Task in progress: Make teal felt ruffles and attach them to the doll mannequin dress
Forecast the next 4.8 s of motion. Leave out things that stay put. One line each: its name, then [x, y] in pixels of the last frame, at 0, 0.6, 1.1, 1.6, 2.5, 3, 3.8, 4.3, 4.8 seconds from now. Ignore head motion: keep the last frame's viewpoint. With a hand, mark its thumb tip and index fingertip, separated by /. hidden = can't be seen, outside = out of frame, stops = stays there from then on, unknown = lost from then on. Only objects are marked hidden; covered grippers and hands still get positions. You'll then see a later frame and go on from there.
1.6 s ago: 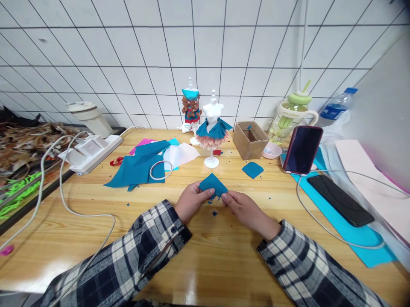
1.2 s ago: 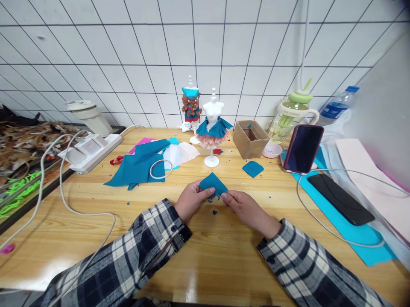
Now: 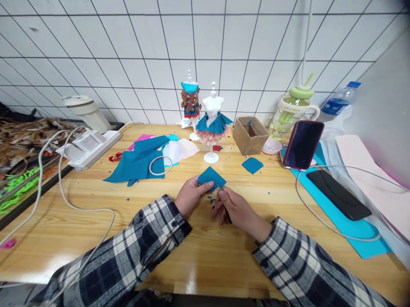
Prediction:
black thread snips: [226, 212] [218, 192] [220, 190] [219, 192] [219, 189] [227, 211] [226, 211] [226, 212] [221, 190]

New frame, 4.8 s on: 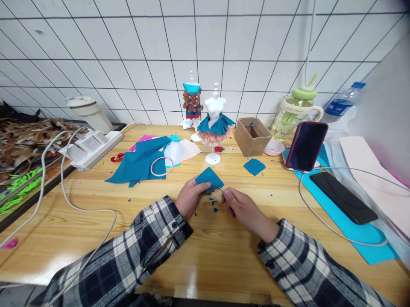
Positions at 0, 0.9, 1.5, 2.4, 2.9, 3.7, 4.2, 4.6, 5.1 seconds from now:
black thread snips: [222, 192] [222, 193] [222, 192] [221, 194] [221, 194] [221, 194] [221, 194] [221, 193] [236, 190]
right hand: [224, 190]/[223, 204] [224, 191]/[223, 205] [224, 192]/[224, 205] [222, 192]/[226, 204] [223, 191]/[227, 204] [222, 192]/[228, 204] [222, 192]/[228, 205] [222, 192]/[228, 205] [223, 193]/[224, 190]

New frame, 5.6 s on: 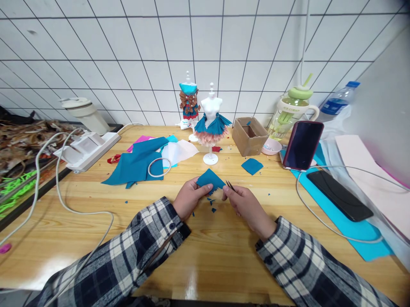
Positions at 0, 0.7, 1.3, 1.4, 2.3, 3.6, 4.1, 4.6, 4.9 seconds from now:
small teal felt piece: [210, 178] [213, 186] [212, 185] [212, 185] [207, 180] [205, 178] [207, 180] stops
black thread snips: [231, 187] [235, 189] [237, 188] [237, 188] [221, 192] stops
left hand: [214, 186]/[215, 185] [219, 191]/[218, 186] [221, 194]/[220, 193] [220, 192]/[220, 193] [214, 185]/[214, 186] [212, 183]/[212, 184] [214, 186]/[214, 188] stops

